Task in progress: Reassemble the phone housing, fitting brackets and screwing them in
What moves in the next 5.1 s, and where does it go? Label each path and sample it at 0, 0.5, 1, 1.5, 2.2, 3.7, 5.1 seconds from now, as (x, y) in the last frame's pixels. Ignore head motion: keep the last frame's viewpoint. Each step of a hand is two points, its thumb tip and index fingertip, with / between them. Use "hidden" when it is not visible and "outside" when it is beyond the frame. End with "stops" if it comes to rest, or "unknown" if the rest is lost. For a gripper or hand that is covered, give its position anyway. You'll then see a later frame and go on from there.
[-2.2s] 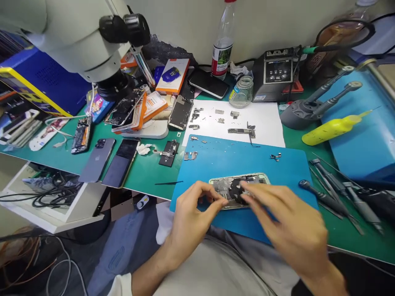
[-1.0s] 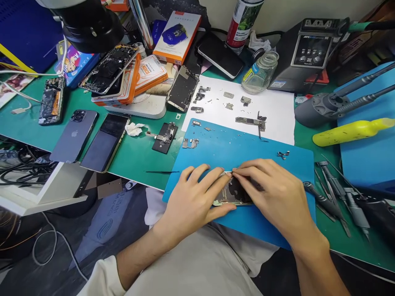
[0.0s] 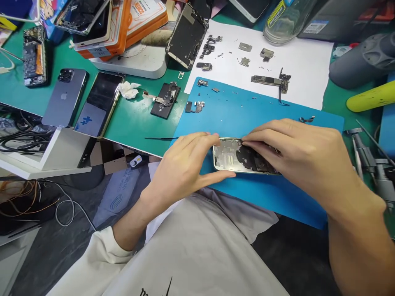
open light-green phone housing: (247, 156) (252, 154) (249, 157) (252, 157) (247, 157) (261, 157) (254, 153)
gray precision screwdriver: (351, 173) (351, 173) (351, 173) (351, 173) (351, 173) outside (281, 137)
left hand: (234, 173)/(221, 143) (239, 169)/(220, 143) (232, 176)/(226, 147) (235, 168)/(238, 145) (233, 166)/(239, 146) (247, 169)/(245, 142) (240, 147)/(250, 138)
right hand: (255, 140)/(247, 140) (247, 134)/(244, 137) (250, 139)/(245, 139) (254, 141)/(247, 138) (250, 140)/(251, 142) outside (284, 129)/(327, 101)

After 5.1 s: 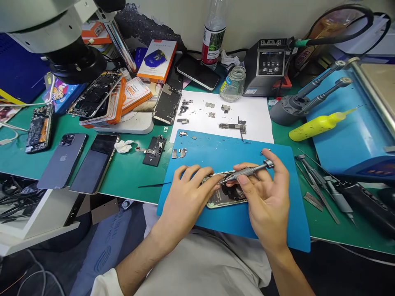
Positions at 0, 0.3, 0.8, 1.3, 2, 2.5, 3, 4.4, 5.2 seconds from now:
open light-green phone housing: (228, 189) (228, 189) (227, 190) (227, 190) (226, 189) (226, 189) (226, 189) (238, 185) (238, 185)
gray precision screwdriver: (246, 172) (247, 173) (246, 172) (249, 172) (243, 171) (243, 171) (242, 171) (248, 194) (245, 192)
left hand: (217, 185)/(224, 175) (215, 184)/(223, 176) (215, 184)/(223, 176) (215, 184)/(223, 176) (215, 184)/(223, 176) (215, 184)/(223, 175) (215, 185)/(223, 176) (236, 200)/(222, 179) (237, 201)/(222, 179)
right hand: (240, 173)/(262, 149) (240, 174)/(261, 150) (240, 175)/(261, 150) (243, 174)/(265, 150) (237, 174)/(259, 150) (238, 174)/(260, 150) (237, 175)/(258, 150) (244, 198)/(245, 186) (240, 199)/(239, 189)

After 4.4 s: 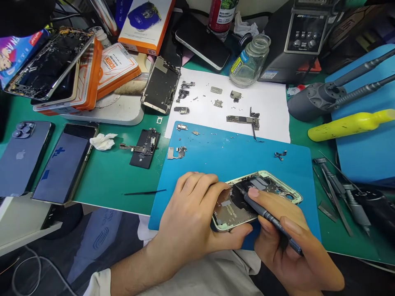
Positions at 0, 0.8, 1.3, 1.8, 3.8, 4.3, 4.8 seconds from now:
gray precision screwdriver: (270, 218) (267, 216) (264, 216) (292, 221) (289, 214) (283, 208) (302, 221)
left hand: (249, 220)/(230, 188) (250, 221)/(230, 188) (250, 222)/(230, 190) (245, 229)/(231, 189) (246, 231)/(229, 189) stops
right hand: (256, 214)/(271, 213) (251, 215)/(264, 218) (248, 216)/(265, 220) (271, 214)/(328, 208) (270, 208)/(337, 201) (264, 205)/(319, 194) (268, 214)/(307, 209)

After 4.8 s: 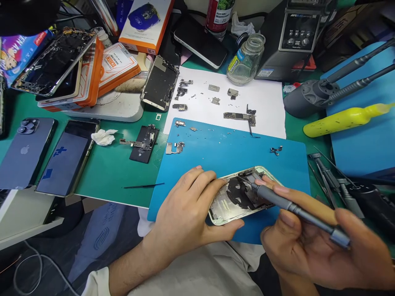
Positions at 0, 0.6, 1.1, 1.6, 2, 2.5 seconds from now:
gray precision screwdriver: (293, 209) (259, 205) (256, 202) (251, 204) (252, 205) (254, 202)
right hand: (263, 205)/(296, 195) (248, 201)/(274, 202) (248, 201)/(271, 198) (247, 204)/(247, 209) (258, 211)/(248, 215) (255, 204)/(252, 209)

